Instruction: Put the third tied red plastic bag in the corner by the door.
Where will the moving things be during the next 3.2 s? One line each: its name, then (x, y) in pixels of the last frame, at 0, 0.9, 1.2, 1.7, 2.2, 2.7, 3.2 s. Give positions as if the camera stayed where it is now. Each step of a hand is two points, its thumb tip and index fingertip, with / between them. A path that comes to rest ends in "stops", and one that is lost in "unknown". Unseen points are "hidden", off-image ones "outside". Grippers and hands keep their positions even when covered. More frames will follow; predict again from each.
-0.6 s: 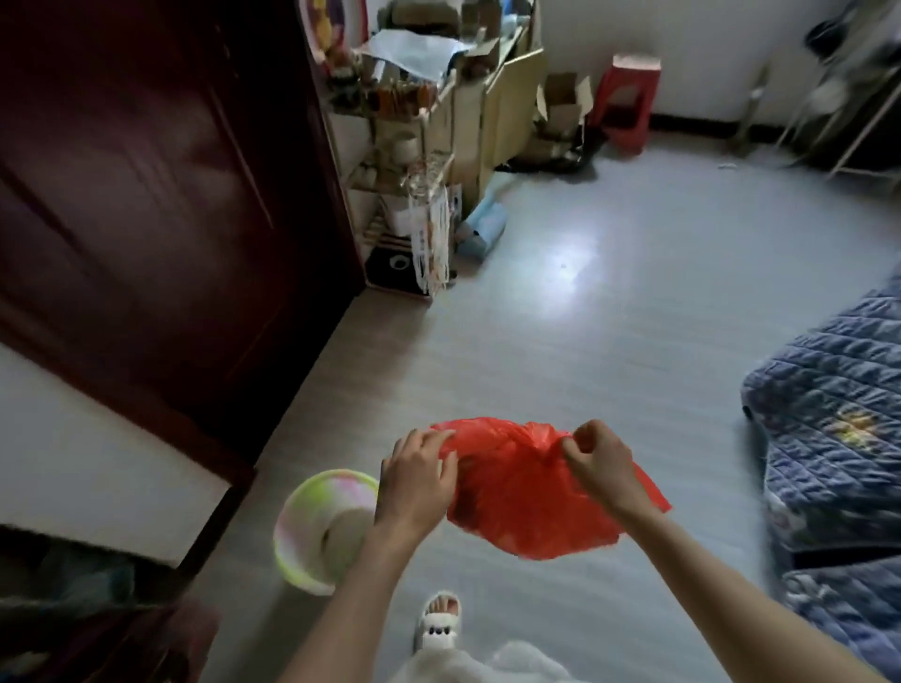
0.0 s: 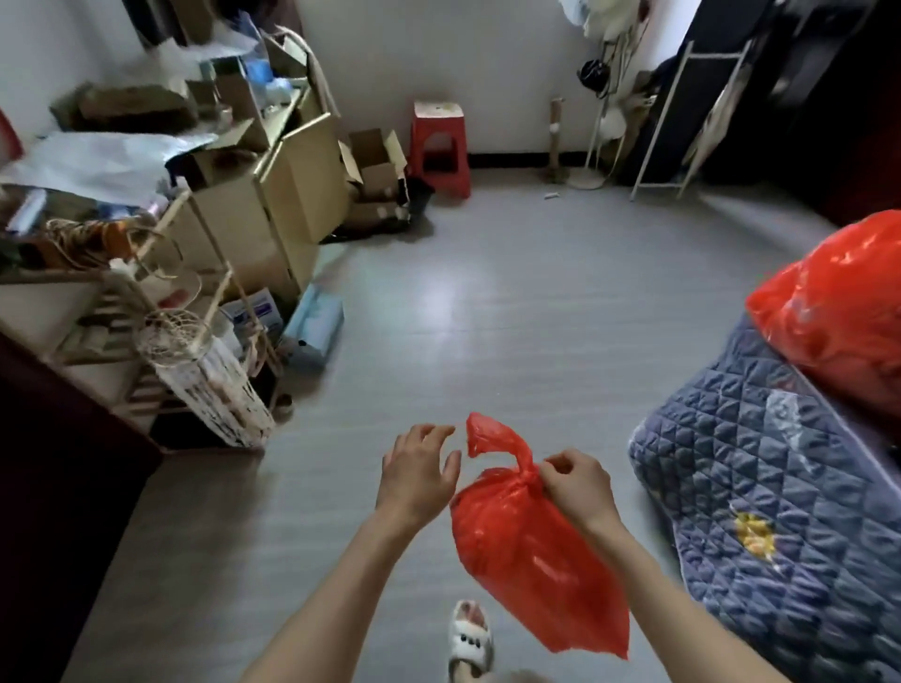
tied red plastic bag: (532, 556) (675, 179) (744, 154) (806, 133) (897, 120) outside (887, 233)
left hand: (457, 448)/(452, 421) (653, 147)/(652, 145) (727, 118)/(727, 116) (797, 100)/(797, 101) (895, 102)/(897, 104) outside (882, 210)/(883, 212)
right hand: (540, 463)/(537, 472) (695, 160)/(693, 158) (761, 136)/(757, 136) (829, 121)/(828, 118) outside outside (893, 234)/(893, 236)

